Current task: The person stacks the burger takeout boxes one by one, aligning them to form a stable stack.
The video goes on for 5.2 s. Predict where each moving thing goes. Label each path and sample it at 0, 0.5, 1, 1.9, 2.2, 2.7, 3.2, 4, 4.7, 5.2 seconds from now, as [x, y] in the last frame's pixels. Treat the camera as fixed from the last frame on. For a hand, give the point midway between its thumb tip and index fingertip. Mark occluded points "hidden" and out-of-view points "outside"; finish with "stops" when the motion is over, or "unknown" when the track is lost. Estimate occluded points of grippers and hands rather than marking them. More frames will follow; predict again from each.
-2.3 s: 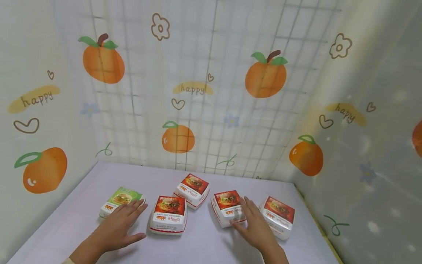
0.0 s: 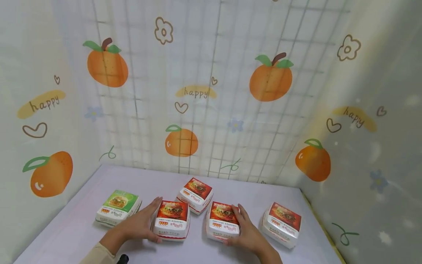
red and white burger box: [171, 219] [172, 219] [172, 219] [173, 220] [173, 219] [176, 216] [172, 212] [185, 203] [195, 204] [200, 206]
red and white burger box: [223, 221] [220, 223] [217, 224] [218, 226] [217, 227] [217, 227] [211, 226] [206, 229] [205, 232] [204, 235]
left hand: [178, 213] [180, 211] [180, 211] [183, 212] [182, 212] [185, 210] [182, 206] [193, 198] [202, 198] [207, 200]
right hand: [240, 217] [239, 221] [236, 221] [240, 224] [239, 225] [240, 225] [233, 222] [229, 223] unknown

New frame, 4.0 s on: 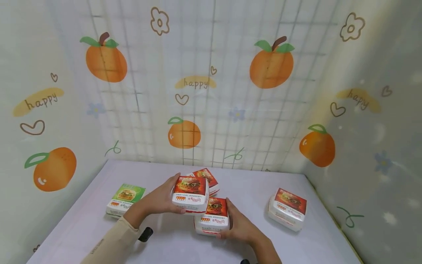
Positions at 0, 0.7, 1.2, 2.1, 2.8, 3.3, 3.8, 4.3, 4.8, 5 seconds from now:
red and white burger box: [191, 194] [200, 194] [205, 195] [210, 200] stops
red and white burger box: [212, 217] [211, 220] [210, 223] [210, 227] stops
left hand: [198, 188] [207, 188] [212, 189] [218, 193] [218, 195] [213, 199] stops

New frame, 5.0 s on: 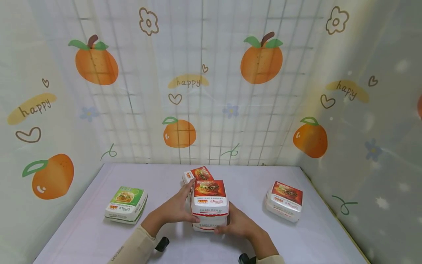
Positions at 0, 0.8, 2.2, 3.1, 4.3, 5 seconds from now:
left hand: [212, 195] [212, 195] [204, 195] [198, 185] [204, 183] [200, 182]
right hand: [227, 211] [229, 212] [229, 209] [238, 203] [237, 195] [236, 196]

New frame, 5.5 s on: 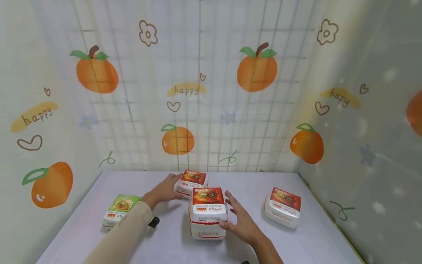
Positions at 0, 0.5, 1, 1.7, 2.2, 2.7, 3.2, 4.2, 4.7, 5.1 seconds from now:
red and white burger box: [191, 182] [194, 182] [194, 182] [180, 185] [177, 187] [178, 187] [177, 186] [174, 179] [175, 174] [176, 169]
left hand: [199, 183] [206, 178] [204, 179] [192, 181] [189, 184] [188, 184] [187, 183] [183, 177] [183, 172] [185, 168]

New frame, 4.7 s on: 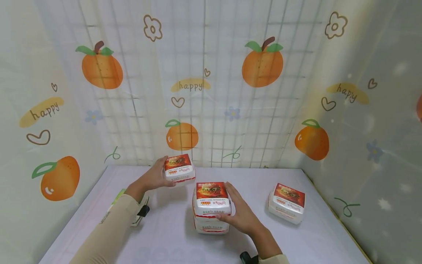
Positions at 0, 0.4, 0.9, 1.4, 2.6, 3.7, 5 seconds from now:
red and white burger box: [179, 169] [181, 165] [183, 160] [189, 161] [203, 169] [213, 177] [213, 182]
left hand: [188, 168] [189, 164] [192, 160] [197, 160] [208, 165] [217, 171] [217, 177]

